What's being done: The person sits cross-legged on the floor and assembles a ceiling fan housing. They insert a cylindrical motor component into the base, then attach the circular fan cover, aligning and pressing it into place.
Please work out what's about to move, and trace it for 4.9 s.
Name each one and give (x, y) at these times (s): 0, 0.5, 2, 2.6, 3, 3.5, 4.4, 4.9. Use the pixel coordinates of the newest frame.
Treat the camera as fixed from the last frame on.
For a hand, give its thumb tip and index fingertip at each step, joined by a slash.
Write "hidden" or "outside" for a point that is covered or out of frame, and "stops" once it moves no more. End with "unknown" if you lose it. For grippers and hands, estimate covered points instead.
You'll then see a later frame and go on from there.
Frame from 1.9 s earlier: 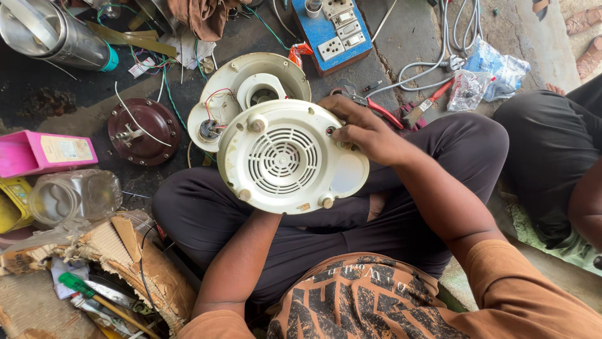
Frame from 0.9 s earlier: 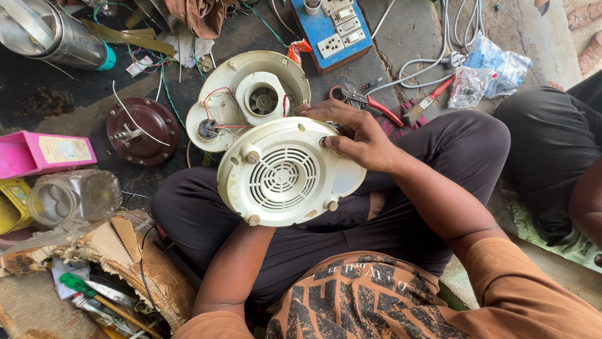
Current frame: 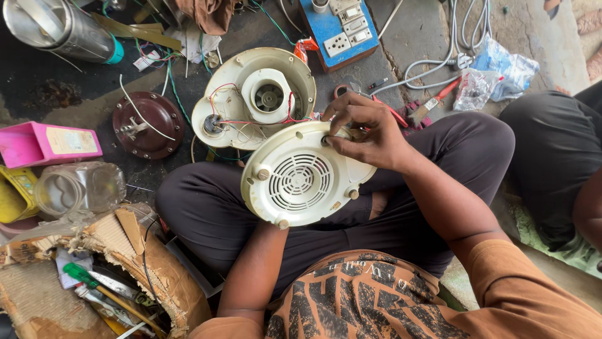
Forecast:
cream vented circular plastic cover: (307, 174) (312, 177) (346, 196) (343, 197) (342, 200) (342, 200) (343, 201) (347, 198)
left hand: (297, 147)/(312, 132) (298, 149)/(313, 134) (347, 166)/(359, 159) (343, 166)/(353, 159) (349, 166)/(349, 162) (350, 162)/(344, 156) (353, 166)/(350, 155) (350, 165)/(351, 154)
right hand: (331, 144)/(336, 133) (329, 147)/(326, 137) (366, 167)/(362, 157) (371, 179)/(369, 168) (358, 194)/(365, 171) (359, 193)/(365, 170) (361, 190)/(367, 172) (378, 180)/(374, 171)

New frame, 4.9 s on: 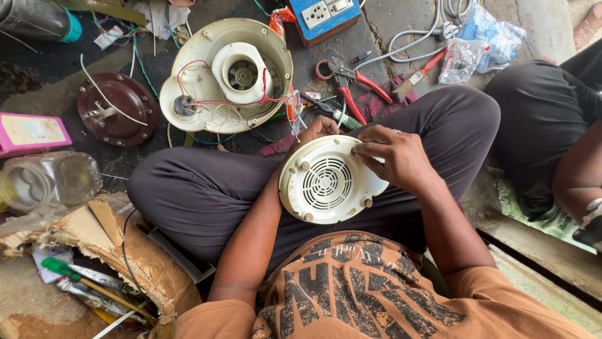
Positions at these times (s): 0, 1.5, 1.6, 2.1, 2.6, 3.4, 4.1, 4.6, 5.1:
left hand: (335, 145)/(336, 134) (330, 121)/(335, 126) (334, 128)/(335, 127) (348, 148)/(341, 134) (342, 138)/(336, 133) (345, 152)/(348, 116) (344, 151)/(351, 119) (347, 147)/(346, 109) (343, 149)/(338, 103)

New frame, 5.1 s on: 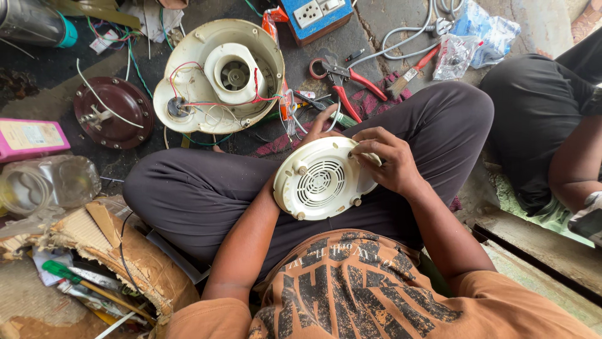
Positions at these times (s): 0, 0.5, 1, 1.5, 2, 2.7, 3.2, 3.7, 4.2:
cream vented circular plastic cover: (325, 178) (323, 176) (323, 177) (323, 177) (323, 177) (320, 182) (310, 181) (300, 193) (302, 188)
left hand: (339, 148)/(333, 102) (335, 148)/(334, 110) (335, 146)/(334, 116) (335, 145)/(332, 122) (336, 144)/(335, 124) (314, 143)/(323, 140) (301, 143)/(305, 139) (280, 161)/(279, 157) (270, 143)/(282, 143)
right hand: (357, 157)/(355, 150) (355, 158)/(352, 151) (351, 158)/(350, 149) (350, 158)/(348, 149) (352, 161)/(349, 150) (346, 158)/(345, 150) (328, 154)/(329, 145) (307, 174)/(302, 165) (312, 163)/(308, 154)

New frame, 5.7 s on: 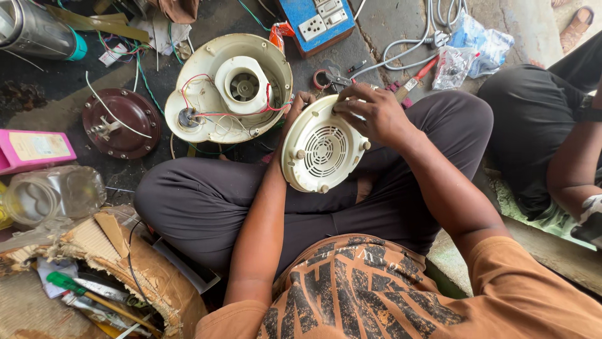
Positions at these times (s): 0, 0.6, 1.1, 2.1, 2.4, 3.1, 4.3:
left hand: (312, 104)/(313, 108) (321, 109)/(320, 99) (324, 111)/(325, 102) (324, 116)/(328, 108) (324, 116)/(329, 109) (325, 112)/(330, 104) (327, 116)/(335, 110)
right hand: (342, 118)/(337, 108) (343, 123)/(341, 112) (345, 113)/(348, 96) (356, 115)/(360, 100) (350, 115)/(351, 109) (356, 122)/(352, 111) (351, 122)/(347, 108)

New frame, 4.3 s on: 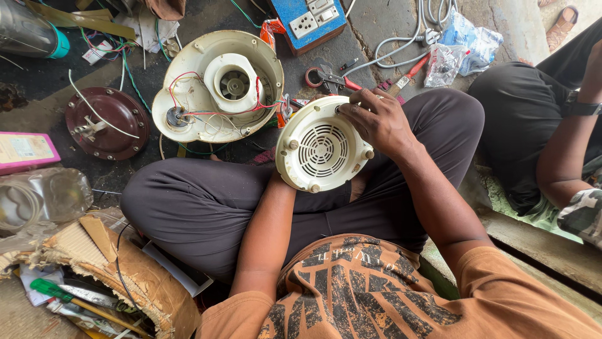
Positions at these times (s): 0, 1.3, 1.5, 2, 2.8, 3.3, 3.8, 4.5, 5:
left hand: (320, 114)/(328, 108) (316, 111)/(326, 106) (316, 111)/(326, 106) (317, 107)/(329, 103) (317, 114)/(330, 111) (317, 110)/(328, 107) (310, 104)/(309, 94) (318, 109)/(312, 97) (309, 106)/(317, 98)

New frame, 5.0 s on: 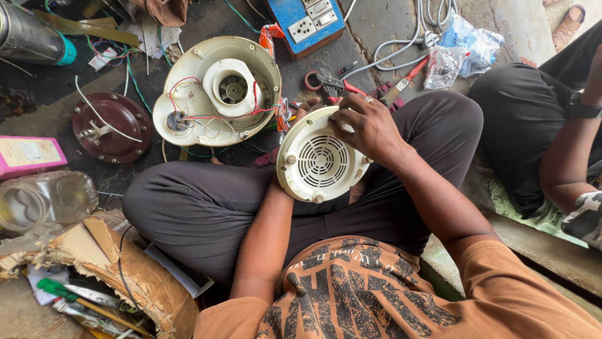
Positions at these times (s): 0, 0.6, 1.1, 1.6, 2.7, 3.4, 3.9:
left hand: (309, 109)/(317, 101) (311, 121)/(321, 113) (314, 126)/(323, 117) (318, 131)/(327, 121) (322, 137)/(329, 123) (317, 129)/(323, 117) (318, 132)/(325, 119)

